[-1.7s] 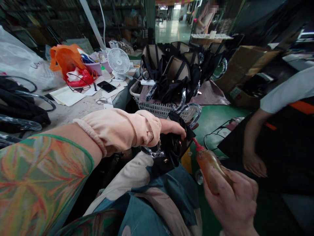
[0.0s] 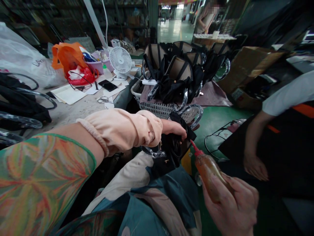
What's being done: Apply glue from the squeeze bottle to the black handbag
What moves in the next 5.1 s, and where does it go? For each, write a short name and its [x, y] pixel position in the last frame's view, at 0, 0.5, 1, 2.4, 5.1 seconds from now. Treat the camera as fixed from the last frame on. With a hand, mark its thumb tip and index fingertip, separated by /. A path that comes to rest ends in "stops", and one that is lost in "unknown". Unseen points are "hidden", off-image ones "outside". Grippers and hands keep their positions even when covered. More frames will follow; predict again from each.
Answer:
glue squeeze bottle with red nozzle: [210, 175] [209, 175] [213, 172] [200, 184] [203, 185]
black handbag with plastic-wrapped handles: [175, 145] [174, 144] [175, 144] hidden [168, 144]
right hand: [205, 179]/[212, 177] [205, 179]/[211, 177] [206, 178]/[214, 175] [198, 186]/[205, 183] [198, 188]/[212, 182]

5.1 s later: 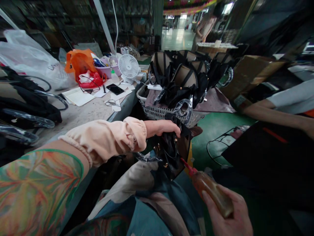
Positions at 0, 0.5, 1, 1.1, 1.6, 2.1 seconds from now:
glue squeeze bottle with red nozzle: [210, 191] [222, 191] [236, 191] [234, 188] [231, 180] [225, 182]
black handbag with plastic-wrapped handles: [174, 148] [175, 142] [171, 142] stops
left hand: [180, 137]/[178, 137] [172, 126]/[172, 129] unknown

